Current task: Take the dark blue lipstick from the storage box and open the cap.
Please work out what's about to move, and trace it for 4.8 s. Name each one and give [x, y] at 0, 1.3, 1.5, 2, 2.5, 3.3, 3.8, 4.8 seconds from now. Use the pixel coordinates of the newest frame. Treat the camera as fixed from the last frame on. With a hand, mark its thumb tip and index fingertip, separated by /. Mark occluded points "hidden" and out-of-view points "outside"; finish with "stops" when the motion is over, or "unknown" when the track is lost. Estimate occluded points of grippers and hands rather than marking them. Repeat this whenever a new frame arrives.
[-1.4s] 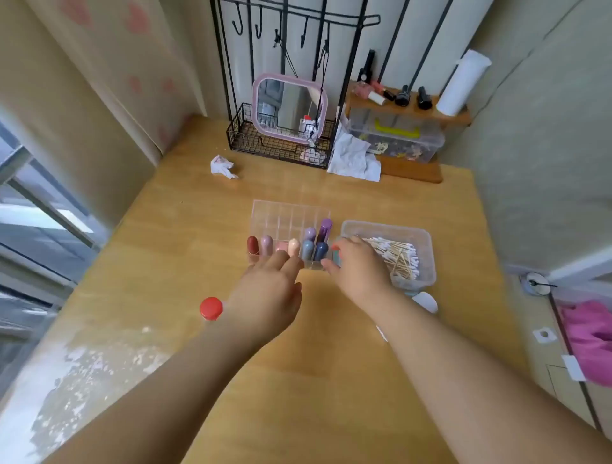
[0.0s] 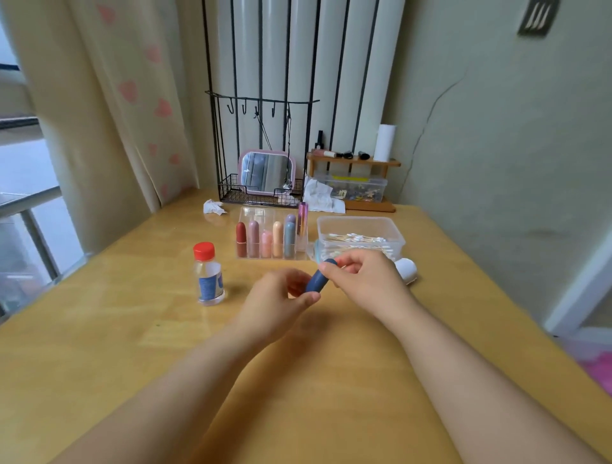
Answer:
dark blue lipstick: [316, 284] [302, 275] [305, 277] [310, 280] [320, 277] [313, 274] [314, 273] [295, 276]
dark blue lipstick cap: [329, 265] [321, 306] stops
left hand: [317, 293]/[317, 284] [306, 289]/[302, 278] [310, 291]/[304, 281] [320, 298]/[312, 282] [309, 287]/[328, 291] [321, 284]/[318, 287] [318, 292]/[312, 285] [301, 290]/[298, 280]
right hand: [316, 264]/[325, 269] [317, 284]/[316, 266] [308, 276]/[309, 259] [313, 278]/[310, 258] [327, 272]/[321, 267] [314, 262]/[313, 260] [320, 262]/[314, 264] [305, 283]/[318, 262]

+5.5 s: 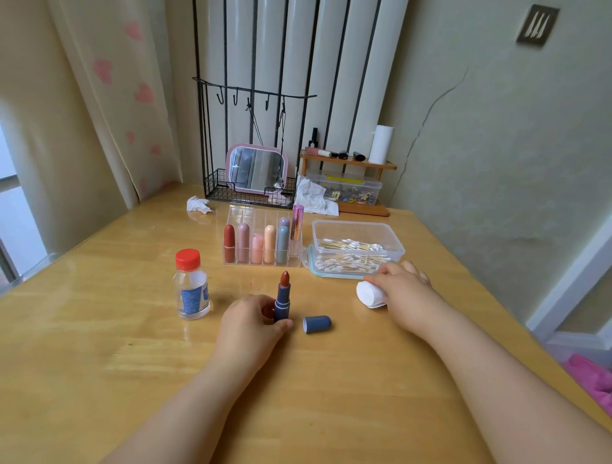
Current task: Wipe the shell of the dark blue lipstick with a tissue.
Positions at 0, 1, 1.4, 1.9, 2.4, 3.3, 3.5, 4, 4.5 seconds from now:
dark blue lipstick: [283, 300] [283, 302] [283, 302] [283, 302] [283, 302] [283, 302] [282, 300] [289, 274] [300, 268]
white tissue roll: [375, 292] [404, 347] [387, 400] [381, 430] [429, 363] [390, 279] stops
white tissue sheet: hidden hidden hidden [427, 332] [447, 354] [397, 290] [374, 292] [347, 294] [335, 294]
left hand: [290, 313]/[281, 302] [356, 348]/[340, 362] [361, 348]/[363, 354] [377, 362]/[366, 371] [405, 348]/[386, 325] [282, 324]/[257, 293] [288, 319]/[267, 292] [293, 291]/[293, 286] [313, 289]/[310, 271]
right hand: [385, 288]/[362, 272] [398, 353]/[406, 326] [361, 383]/[372, 373] [446, 323]/[427, 313] [411, 313]/[410, 344] [411, 277]/[413, 277] [385, 269]/[390, 277] [351, 270]/[355, 284] [340, 269]/[333, 289]

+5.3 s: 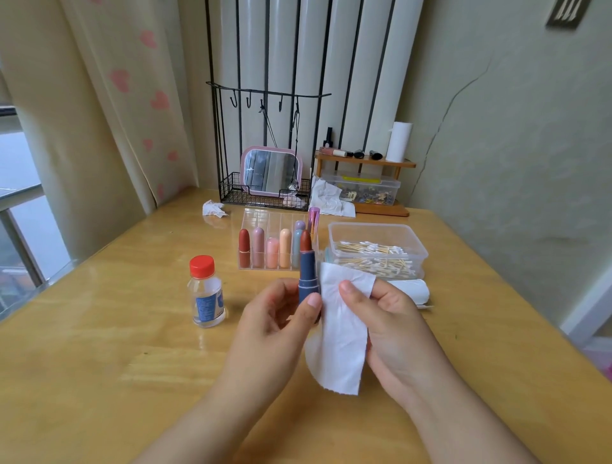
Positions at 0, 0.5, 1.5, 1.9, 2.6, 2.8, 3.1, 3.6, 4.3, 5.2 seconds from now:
dark blue lipstick: [308, 275] [313, 282] [333, 293] [338, 294] [344, 296] [344, 297] [344, 291] [344, 286] [347, 283] [341, 286]
white tissue sheet: [339, 327] [345, 324] [310, 270] [312, 279] [317, 280] [317, 276] [316, 272] [313, 272] [315, 270] [311, 277]
left hand: [323, 289]/[324, 289] [325, 297]/[329, 298] [346, 318]/[345, 297] [343, 315]/[351, 319] [356, 322]/[351, 323] [345, 321]/[348, 319] [357, 320]/[336, 317] [344, 319]/[329, 312] [344, 304]/[329, 300] [340, 306]/[321, 309]
right hand: [338, 287]/[323, 285] [347, 291]/[354, 291] [350, 272]/[318, 264] [350, 276]/[330, 291] [358, 261]/[336, 294] [356, 262]/[337, 297] [357, 262]/[329, 283] [349, 268]/[327, 282] [357, 278]/[342, 295] [346, 271]/[322, 288]

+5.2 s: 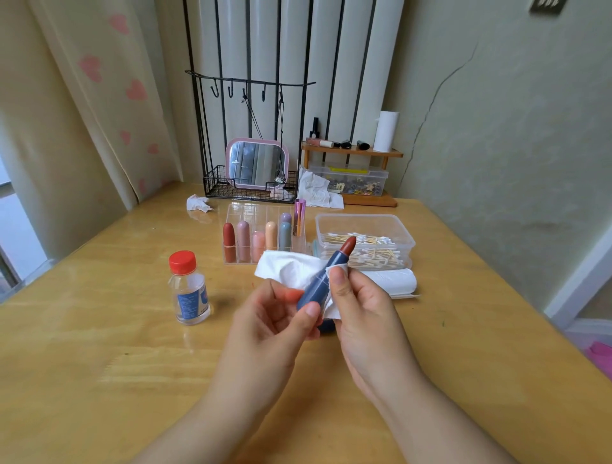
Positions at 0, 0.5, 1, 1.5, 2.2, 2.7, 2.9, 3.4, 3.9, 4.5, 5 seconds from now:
dark blue lipstick: [322, 277] [323, 279] [316, 286] [288, 284] [273, 297] [274, 294] [273, 297] [274, 291] stops
dark blue lipstick cap: [327, 326] [327, 326] [327, 326] [327, 326] [326, 329] [320, 316] [317, 320] [320, 314] [329, 319] [331, 331] [348, 340]
white tissue sheet: [294, 270] [297, 271] [321, 306] [324, 295] [333, 331] [341, 333] [339, 334] [344, 357] [378, 361] [374, 377] [375, 373]
left hand: [323, 298]/[305, 302] [328, 294]/[317, 295] [311, 317]/[299, 304] [298, 305]/[297, 295] [282, 314]/[278, 305] [280, 310]/[276, 301] [282, 309]/[271, 302] [258, 304]/[244, 287] [326, 316]/[340, 327] [339, 329]/[343, 316] [345, 350]/[355, 330]
right hand: [329, 262]/[306, 280] [329, 267]/[308, 289] [321, 276]/[302, 287] [315, 283]/[320, 303] [314, 326]/[309, 309] [310, 319]/[312, 311] [308, 324]/[316, 320] [313, 316]/[317, 308] [318, 324]/[322, 280] [350, 337]/[358, 309] [347, 332]/[350, 337]

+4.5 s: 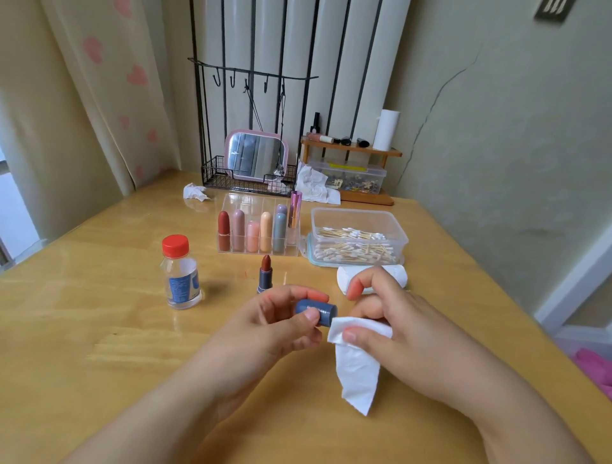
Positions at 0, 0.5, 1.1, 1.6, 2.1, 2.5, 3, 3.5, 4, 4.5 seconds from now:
dark blue lipstick cap: [317, 312] [330, 321] [328, 321] [329, 319] [328, 318] [329, 319] [328, 323] [289, 321] [286, 328] hidden
white tissue sheet: [358, 362] [360, 359] [362, 373] [355, 368] [354, 363] [357, 359] [351, 362] [346, 344] [340, 354] [340, 354]
left hand: [326, 315]/[332, 304] [331, 335]/[342, 317] [328, 342]/[343, 310] [323, 332]/[337, 306] [332, 333]/[331, 306] [325, 327]/[334, 311] [329, 306]/[323, 319] [296, 309]/[288, 307] [287, 310]/[287, 299] [305, 328]/[306, 318]
right hand: [337, 324]/[346, 296] [334, 320]/[337, 324] [333, 331]/[330, 341] [326, 323]/[326, 327] [339, 321]/[329, 322] [345, 319]/[335, 322] [338, 320]/[329, 326] [351, 314]/[342, 309] [365, 223]/[358, 222] [346, 236]/[343, 236]

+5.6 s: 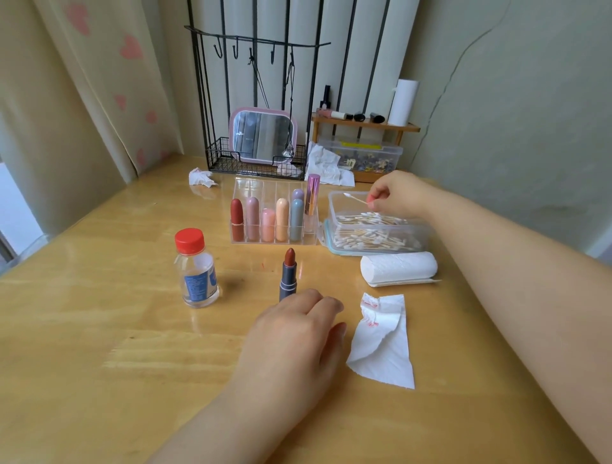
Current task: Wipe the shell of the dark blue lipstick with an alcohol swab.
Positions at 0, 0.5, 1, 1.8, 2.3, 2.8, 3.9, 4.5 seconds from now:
cotton swab: [357, 199] [344, 223] [304, 273] [356, 296] [337, 303] [355, 300] [409, 293] [361, 347]
small clear bottle with blue label: [197, 277] [197, 277] [199, 266] [305, 375] [273, 376] [273, 373] [317, 315] [317, 340]
red bottle cap: [189, 240] [189, 240] [192, 238] [346, 342] [324, 342] [333, 326] [419, 344] hidden
left hand: [343, 326]/[344, 315] [210, 237]/[185, 223] [220, 270]/[199, 260] [360, 393]/[339, 365] [319, 408]/[318, 369] [310, 410]/[309, 378] [339, 338]/[327, 289] [338, 366]/[336, 308]
right hand: [366, 204]/[365, 205] [360, 230]/[351, 238] [318, 281]/[312, 289] [338, 311]/[354, 353] [302, 323]/[339, 348] [314, 315]/[320, 331] [416, 292]/[418, 304] [393, 341]/[362, 334]

